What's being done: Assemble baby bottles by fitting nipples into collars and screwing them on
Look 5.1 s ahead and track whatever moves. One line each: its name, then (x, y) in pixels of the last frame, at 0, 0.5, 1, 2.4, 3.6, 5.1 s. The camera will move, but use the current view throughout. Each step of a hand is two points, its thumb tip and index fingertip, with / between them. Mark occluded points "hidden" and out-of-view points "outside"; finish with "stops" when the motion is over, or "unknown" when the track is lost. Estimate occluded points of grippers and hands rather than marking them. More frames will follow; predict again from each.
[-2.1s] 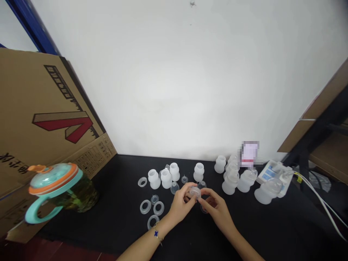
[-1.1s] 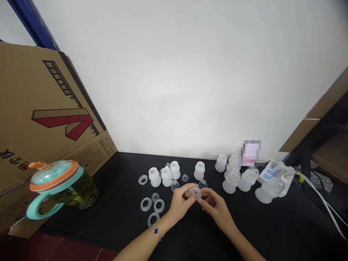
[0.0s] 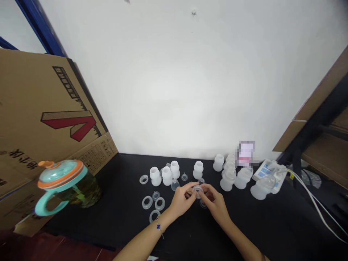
left hand: (197, 192)/(200, 185) (196, 195)/(200, 186) (197, 194)/(199, 185) (197, 192)/(196, 187) (196, 191)/(196, 199) (195, 196)/(198, 197)

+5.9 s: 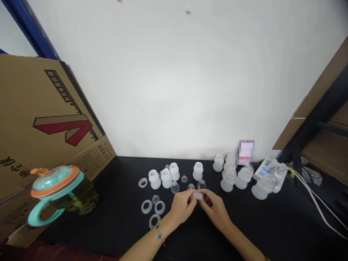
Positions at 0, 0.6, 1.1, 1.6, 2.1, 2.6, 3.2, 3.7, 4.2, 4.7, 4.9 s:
left hand: (194, 196)/(199, 197) (195, 197)/(196, 202) (195, 197)/(195, 202) (195, 197)/(194, 203) (195, 198)/(195, 203) (195, 198)/(193, 204) (195, 196)/(192, 205) (197, 196)/(196, 205) (197, 197)/(197, 204) (197, 197)/(192, 206) (197, 197)/(191, 205)
right hand: (200, 198)/(197, 194) (199, 196)/(197, 195) (199, 197)/(196, 195) (198, 196)/(196, 196) (199, 197)/(197, 197) (199, 198)/(197, 199) (199, 197)/(201, 203) stops

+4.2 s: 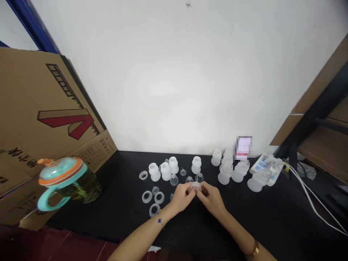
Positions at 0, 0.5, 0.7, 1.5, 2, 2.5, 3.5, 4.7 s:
left hand: (195, 189)/(195, 195) (195, 188)/(190, 196) (195, 189)/(189, 196) (194, 184)/(192, 193) (196, 183)/(198, 181) (196, 183)/(198, 184) stops
right hand: (197, 188)/(200, 195) (197, 188)/(201, 196) (196, 188)/(200, 196) (198, 184)/(196, 183) (198, 185)/(196, 181) (197, 185)/(196, 184) (197, 185)/(196, 185) (197, 187)/(196, 187)

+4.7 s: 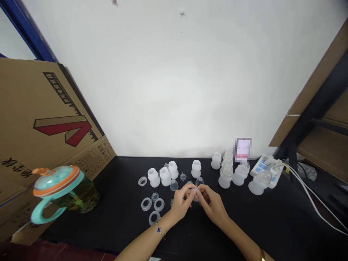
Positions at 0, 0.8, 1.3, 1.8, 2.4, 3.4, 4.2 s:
right hand: (197, 192)/(196, 192) (198, 191)/(196, 188) stops

